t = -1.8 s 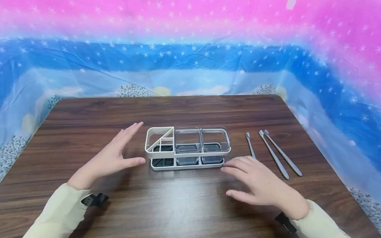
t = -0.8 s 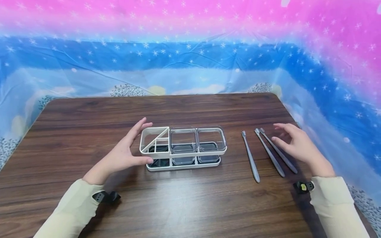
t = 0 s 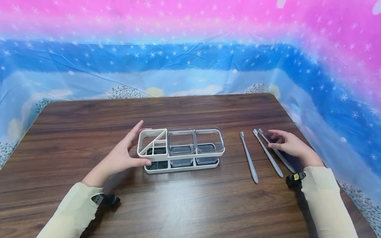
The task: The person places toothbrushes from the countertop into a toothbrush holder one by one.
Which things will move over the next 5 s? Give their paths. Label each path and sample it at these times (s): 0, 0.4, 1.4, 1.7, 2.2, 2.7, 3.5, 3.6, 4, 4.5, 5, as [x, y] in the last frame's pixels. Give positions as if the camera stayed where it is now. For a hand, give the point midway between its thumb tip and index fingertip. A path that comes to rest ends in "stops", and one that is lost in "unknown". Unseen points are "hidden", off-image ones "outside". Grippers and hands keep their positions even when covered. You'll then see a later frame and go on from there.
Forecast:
gray toothbrush: [277, 153] [278, 152] [278, 144] [276, 121] [245, 83] [196, 87] [156, 132] [156, 133] [155, 136] stops
right hand: [260, 136] [261, 140] [264, 133] [263, 112] [237, 79] [191, 86] [154, 130] [154, 132] [152, 136] stops

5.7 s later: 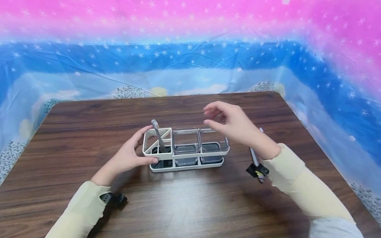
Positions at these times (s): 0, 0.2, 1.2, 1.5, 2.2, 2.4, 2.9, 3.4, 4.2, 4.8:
gray toothbrush: [274, 153] [274, 153] [274, 153] [274, 153] [273, 153] [274, 152] [273, 146] [270, 120] [229, 101] [205, 92]
right hand: [200, 118] [222, 117] [262, 137] [262, 143] [260, 143] [260, 143] [260, 136] [257, 112] [218, 94] [197, 87]

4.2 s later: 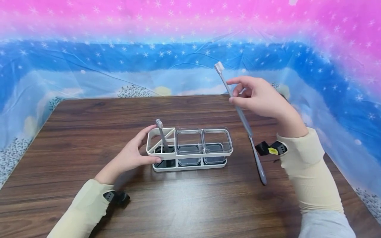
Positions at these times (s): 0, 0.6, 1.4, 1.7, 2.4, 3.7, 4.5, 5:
gray toothbrush: [235, 101] [211, 92] [190, 98] [183, 109] [173, 130] [173, 136] stops
right hand: [223, 94] [202, 87] [186, 95] [179, 106] [170, 128] [171, 138] [214, 115] [245, 115]

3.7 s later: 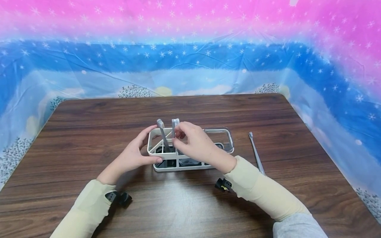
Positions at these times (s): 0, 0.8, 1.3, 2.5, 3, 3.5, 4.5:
gray toothbrush: [258, 158] [258, 158] [258, 158] [258, 158] [258, 158] [259, 158] [246, 118]
right hand: [172, 138] [215, 115] [246, 115] [248, 142] [246, 145] [247, 146] [236, 107]

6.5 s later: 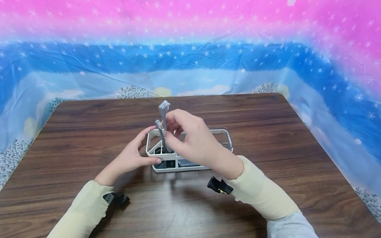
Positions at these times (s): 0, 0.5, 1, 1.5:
gray toothbrush: [166, 128] [164, 145] [164, 148] [164, 150]
right hand: [163, 129] [163, 143] [162, 148] [161, 149]

